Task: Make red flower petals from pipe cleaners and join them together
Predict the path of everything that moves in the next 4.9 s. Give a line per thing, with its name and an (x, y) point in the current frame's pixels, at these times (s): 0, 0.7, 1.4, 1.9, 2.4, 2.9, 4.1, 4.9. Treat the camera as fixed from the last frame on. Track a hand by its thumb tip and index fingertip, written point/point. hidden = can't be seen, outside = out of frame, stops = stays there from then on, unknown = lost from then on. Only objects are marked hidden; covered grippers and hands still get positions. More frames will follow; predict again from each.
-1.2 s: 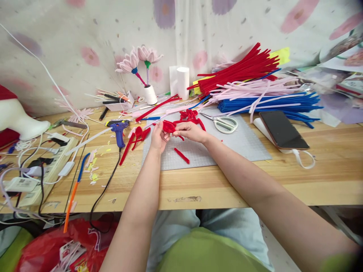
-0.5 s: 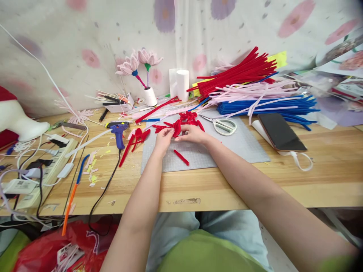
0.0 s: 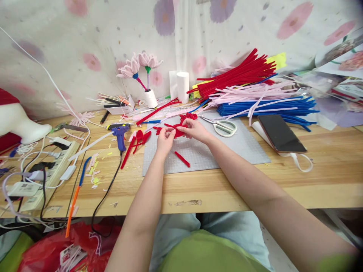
left hand: (176, 129)/(173, 130) (176, 132)/(170, 131) (174, 130)/(168, 130) (173, 128)/(170, 130) (185, 136)/(182, 132) (183, 136)/(183, 136) (175, 133)/(174, 131) (174, 132)/(172, 132)
right hand: (177, 128)/(183, 129) (176, 130)/(182, 135) (176, 134)/(181, 138) (182, 124)/(182, 135) (179, 130)/(179, 132) (179, 130)/(185, 132) (178, 133)/(180, 134) (176, 136)/(180, 137)

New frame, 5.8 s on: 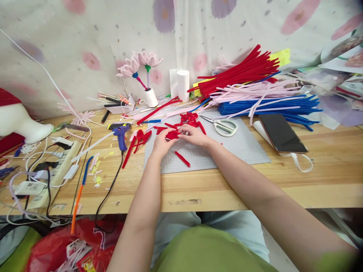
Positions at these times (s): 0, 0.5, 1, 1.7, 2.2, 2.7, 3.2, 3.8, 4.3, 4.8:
red pipe cleaner petal: (172, 135) (174, 135) (174, 134) (175, 134) (173, 135) (172, 128) (173, 127) (173, 125) (176, 122) (175, 127)
red pipe cleaner petal: (147, 137) (147, 137) (147, 137) (147, 137) (147, 137) (141, 132) (158, 129) (165, 128) (163, 129) (166, 126)
left hand: (178, 140)/(175, 130) (179, 136)/(178, 134) (179, 136)/(178, 132) (177, 133)/(178, 136) (168, 129)/(169, 134) (148, 139)/(147, 134) (163, 133)/(159, 125) (172, 128)/(159, 122) (167, 130)/(167, 125) (167, 125)/(168, 122)
right hand: (178, 136)/(178, 137) (179, 133)/(177, 132) (180, 135)/(176, 131) (177, 132)/(179, 135) (178, 134)/(179, 139) (178, 138)/(177, 136) (176, 136)/(177, 134) (173, 136)/(176, 132) (175, 130)/(177, 128) (170, 137)/(170, 135)

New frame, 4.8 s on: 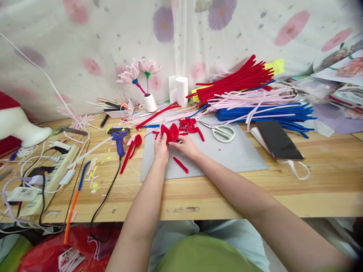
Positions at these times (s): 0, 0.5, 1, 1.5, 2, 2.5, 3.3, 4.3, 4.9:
red pipe cleaner petal: (174, 132) (176, 129) (181, 134) (182, 137) (183, 134) (184, 134) (178, 129) stops
red pipe cleaner petal: (165, 132) (166, 132) (168, 134) (169, 128) (170, 127) (174, 126) (166, 130) stops
left hand: (166, 131)/(167, 128) (178, 138)/(176, 135) (184, 141)/(183, 141) (178, 137)/(178, 145) (178, 137)/(178, 144) (179, 137)/(181, 142) (177, 136)/(177, 135) (181, 140)/(179, 139) (179, 137)/(179, 135)
right hand: (169, 143)/(168, 140) (174, 145)/(171, 143) (178, 130)/(184, 134) (186, 129)/(192, 133) (186, 125)/(193, 131) (187, 124)/(193, 130) (175, 134)/(176, 134) (176, 136)/(178, 136) (177, 135)/(179, 135)

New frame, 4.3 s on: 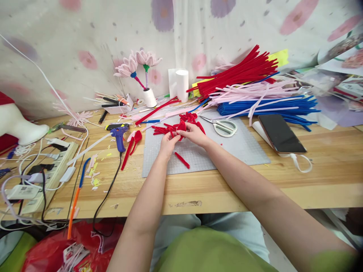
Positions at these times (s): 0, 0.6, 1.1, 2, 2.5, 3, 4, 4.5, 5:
red pipe cleaner petal: (181, 127) (181, 126) (187, 126) (188, 124) (185, 127) (193, 135) (188, 130) (189, 128) (195, 137)
red pipe cleaner petal: (170, 128) (169, 126) (177, 122) (181, 122) (176, 128) (183, 131) (175, 129) (176, 128) (183, 133)
left hand: (182, 135)/(180, 134) (180, 132)/(179, 130) (184, 135)/(184, 132) (183, 134)/(187, 131) (186, 135)/(186, 141) (189, 140)/(189, 146) (183, 137)/(185, 140) (182, 135)/(187, 140) (190, 140)/(186, 148)
right hand: (177, 132)/(179, 132) (178, 130)/(180, 131) (187, 115)/(183, 123) (186, 118)/(189, 119) (186, 116)/(184, 122) (184, 121)/(187, 126) (188, 121)/(193, 129) (192, 116)/(196, 123) (184, 125)/(186, 126)

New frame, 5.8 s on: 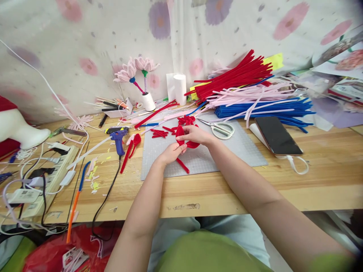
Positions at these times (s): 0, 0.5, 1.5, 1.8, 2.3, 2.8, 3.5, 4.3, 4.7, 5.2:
red pipe cleaner petal: (193, 144) (194, 146) (193, 146) (186, 146) (183, 140) (181, 127) (178, 127) (178, 129) (181, 128) (181, 136)
red pipe cleaner petal: (180, 135) (182, 138) (182, 138) (180, 136) (177, 132) (168, 130) (166, 131) (167, 139) (167, 135) (163, 137)
left hand: (188, 144)/(183, 153) (189, 145)/(183, 154) (185, 145)/(179, 154) (175, 135)/(171, 149) (171, 132)/(171, 146) (177, 135)/(179, 144) (178, 135)/(176, 139) (182, 140)/(182, 141) (173, 136)/(166, 130) (171, 134)/(162, 132)
right hand: (177, 139)/(179, 138) (177, 134)/(184, 136) (183, 124)/(188, 132) (183, 128)/(189, 132) (184, 122)/(186, 131) (177, 131)/(181, 129) (175, 133)/(177, 133) (174, 139)/(175, 138) (174, 135)/(177, 135) (172, 140)/(176, 143)

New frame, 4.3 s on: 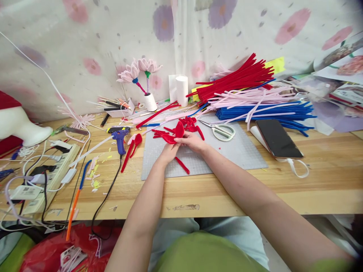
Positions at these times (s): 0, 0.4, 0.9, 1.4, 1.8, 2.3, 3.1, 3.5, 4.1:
red pipe cleaner petal: (179, 130) (183, 129) (182, 137) (180, 136) (180, 136) (180, 135) (194, 122) (208, 113) (186, 128)
red pipe cleaner petal: (168, 139) (169, 135) (165, 137) (163, 137) (162, 136) (163, 135) (168, 137) (173, 125) (179, 131)
left hand: (183, 141)/(183, 141) (175, 137)/(167, 131) (172, 134)/(163, 132) (169, 133)/(160, 131) (168, 132)/(160, 131) (169, 131)/(160, 131) (176, 138)/(169, 143) (174, 135)/(174, 138) (185, 141)/(186, 140)
right hand: (175, 139)/(176, 139) (175, 135)/(178, 135) (173, 141)/(177, 144) (172, 138)/(175, 140) (171, 139)/(174, 141) (172, 138)/(174, 140) (188, 126)/(187, 122) (206, 107)/(199, 114) (181, 128)/(183, 131)

